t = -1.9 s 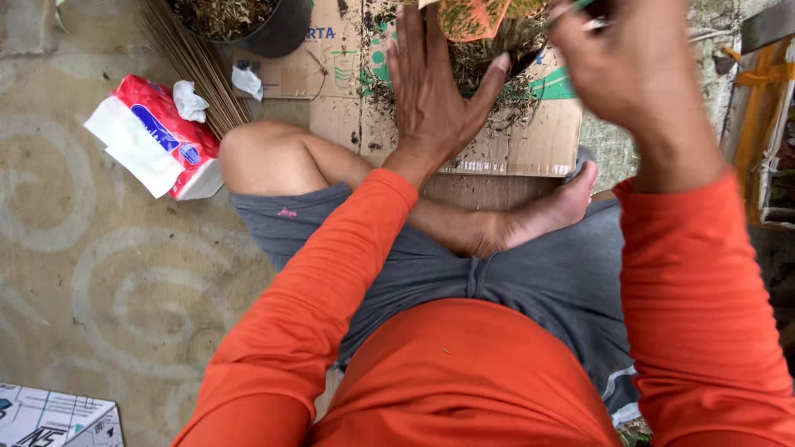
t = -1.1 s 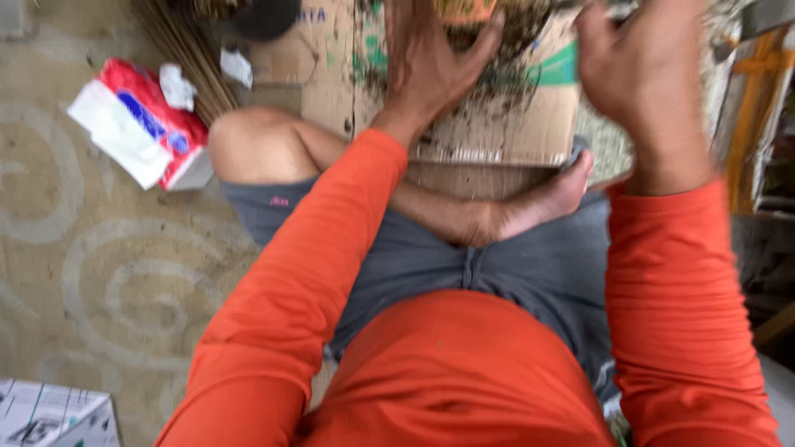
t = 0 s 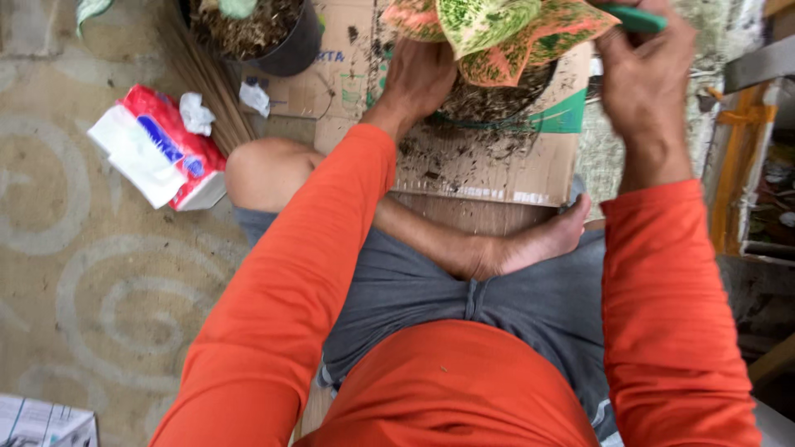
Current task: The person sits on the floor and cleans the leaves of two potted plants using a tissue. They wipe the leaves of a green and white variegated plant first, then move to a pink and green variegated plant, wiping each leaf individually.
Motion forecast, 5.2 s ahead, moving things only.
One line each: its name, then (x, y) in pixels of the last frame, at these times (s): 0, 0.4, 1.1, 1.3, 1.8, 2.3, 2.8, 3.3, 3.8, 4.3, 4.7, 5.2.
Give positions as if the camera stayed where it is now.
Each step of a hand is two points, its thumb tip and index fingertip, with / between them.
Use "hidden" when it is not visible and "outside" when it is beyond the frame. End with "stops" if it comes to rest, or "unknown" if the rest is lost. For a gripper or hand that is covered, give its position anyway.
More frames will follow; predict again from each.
green-handled knife: (619, 16) (613, 38) (600, 86) (597, 87) (611, 80) (581, 86) (541, 136) (476, 133) (467, 114) (523, 81) (523, 130) (535, 106)
left hand: (450, 36)/(448, 58) (464, 21)/(464, 45) (442, 67)/(429, 31) (454, 86)/(438, 50) (472, 84)/(467, 64) (507, 66)/(501, 57) (395, 58)/(397, 49) (418, 83)/(415, 44) (427, 110)/(410, 60) (441, 81)/(413, 36) (444, 55)/(445, 50) (460, 96)/(453, 74)
right hand: (598, 21)/(592, 11) (560, 24)/(551, 25) (598, 85)/(589, 75) (582, 75)/(577, 72) (598, 70)/(592, 62) (587, 78)/(576, 73) (527, 127)/(522, 118) (481, 126)/(477, 114) (465, 110)/(463, 98) (509, 71)/(502, 60) (535, 120)/(530, 113) (535, 104)/(527, 93)

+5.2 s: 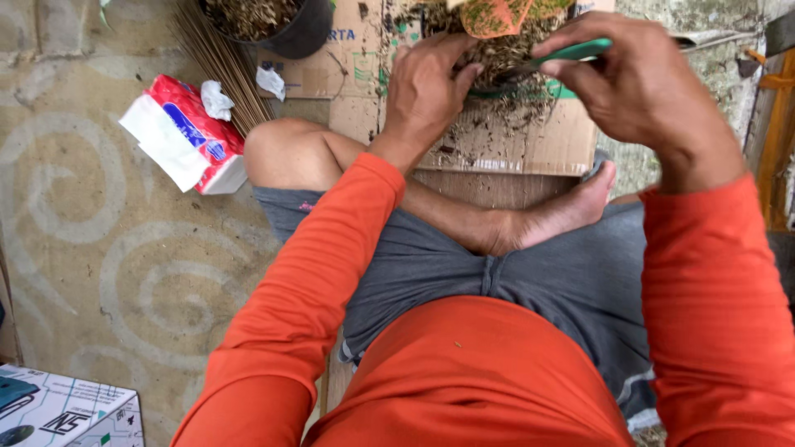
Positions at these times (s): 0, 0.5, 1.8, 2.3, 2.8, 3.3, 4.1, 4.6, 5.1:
green-handled knife: (553, 57) (622, 17) (565, 81) (494, 103) stops
crumpled white tissue: (216, 101) (216, 101) (216, 101) (216, 101) (216, 101) (216, 101) (216, 101) (180, 84) (435, 161)
left hand: (475, 67)/(466, 44) (450, 47)/(447, 32) (447, 66)/(405, 43) (497, 21)/outside (442, 34)/outside (395, 73)/(394, 54) (231, 102)/(187, 83) (173, 90)/(170, 92) (393, 160)/(401, 153)
right hand: (554, 62)/(545, 52) (672, 17)/(659, 12) (559, 114)/(575, 71) (532, 28)/outside (527, 52)/outside outside (657, 159)/(678, 156) (666, 189)/(685, 187) (567, 152)/(553, 108)

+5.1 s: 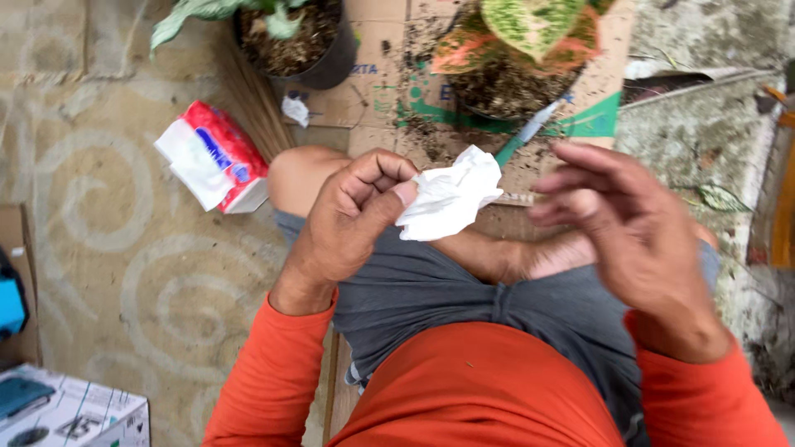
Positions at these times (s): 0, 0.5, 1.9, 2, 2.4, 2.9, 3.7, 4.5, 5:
potted plant with pink and green leaves: (522, 47) (522, 47) (522, 47) (522, 47) (522, 47) (495, 70) (489, 47) stops
crumpled white tissue: (450, 194) (498, 203) (566, 236) (572, 238) (587, 240) (599, 255) (591, 217) (487, 141) (466, 161)
left hand: (411, 193)/(418, 186) (490, 242)/(469, 154) (452, 76)/(458, 80) (461, 82)/(463, 81) (474, 105)/(447, 86) (421, 60)/(428, 65) (398, 76)/(421, 82) (463, 185)/(470, 125) (456, 182)/(471, 131)
right hand: (576, 193)/(563, 150) (524, 213)/(525, 199) (562, 243)/(569, 230) (569, 243)/(571, 228) (573, 231)/(573, 219) (597, 245)/(590, 229) (585, 219)/(587, 201) (490, 145)/(482, 132) (486, 169)/(467, 146)

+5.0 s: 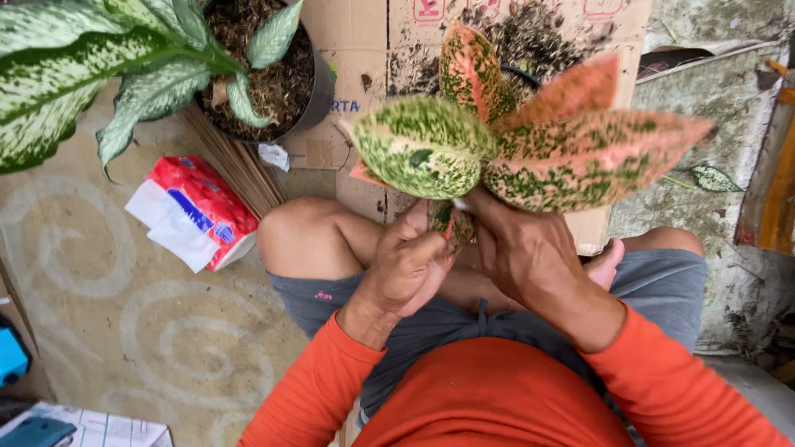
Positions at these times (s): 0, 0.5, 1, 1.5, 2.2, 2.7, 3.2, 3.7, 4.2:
crumpled white tissue: (461, 204) (434, 216) (456, 162) (419, 199) (434, 234) (449, 202) (424, 270) (440, 171) (466, 181)
left hand: (452, 239)/(466, 185) (443, 235)/(451, 172) (387, 172)/(454, 158) (344, 159)/(454, 145) (342, 161)/(462, 147) (343, 158)/(463, 147) (344, 158)/(467, 144) (347, 156)/(456, 140) (350, 155)/(466, 139)
right hand: (483, 222)/(462, 199) (477, 230)/(439, 205) (486, 190)/(462, 154) (446, 229)/(418, 197) (469, 251)/(441, 227) (484, 223)/(453, 201) (464, 283)/(426, 261) (469, 195)/(444, 162) (497, 208)/(469, 175)

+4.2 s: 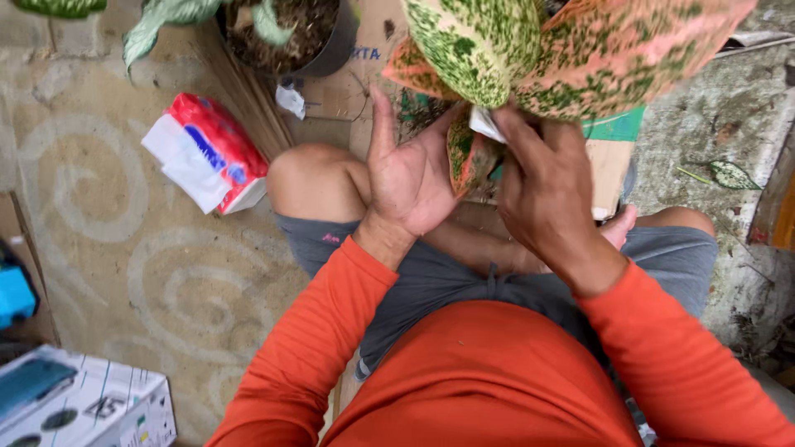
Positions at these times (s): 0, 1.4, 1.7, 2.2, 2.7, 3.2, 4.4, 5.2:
potted plant with pink and green leaves: (512, 68) (515, 59) (521, 79) (531, 65) (547, 39) (535, 38) stops
crumpled white tissue: (486, 124) (544, 240) (547, 235) (561, 214) (544, 184) (624, 105) (492, 74) (632, 173)
left hand: (369, 91)/(487, 87) (428, 97)/(434, 106) (506, 145)/(508, 126) (442, 103)/(452, 107) (517, 129)/(531, 128) (540, 88)/(544, 40) (494, 127)/(513, 63) (423, 116)/(450, 108)
right hand: (515, 156)/(489, 116) (566, 239)/(537, 222) (569, 242)/(544, 221) (579, 222)/(555, 198) (578, 194)/(543, 166) (654, 120)/(617, 101) (531, 94)/(503, 71) (649, 185)/(629, 155)

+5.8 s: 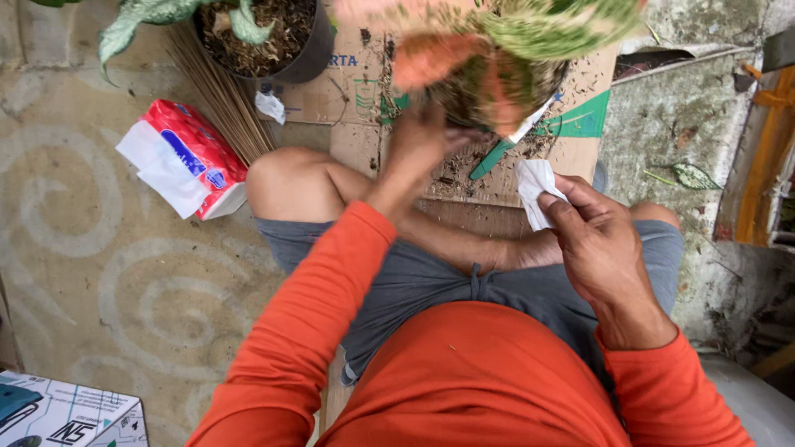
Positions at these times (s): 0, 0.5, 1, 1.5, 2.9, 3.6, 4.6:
crumpled white tissue: (538, 191) (562, 158) (501, 58) (495, 69) (564, 66) (514, 69) (425, 177)
left hand: (442, 107)/(456, 111) (422, 88)/(453, 72) (459, 127)/(460, 71) (451, 134)/(457, 91) (341, 48)/(441, 15) (358, 64)/(439, 44) (340, 66)/(440, 61)
right hand: (545, 201)/(535, 179) (581, 171)/(568, 140) (526, 88)/(512, 65) (505, 79)/(488, 73) (598, 104)/(572, 61) (545, 84)/(521, 61) (474, 190)/(429, 167)

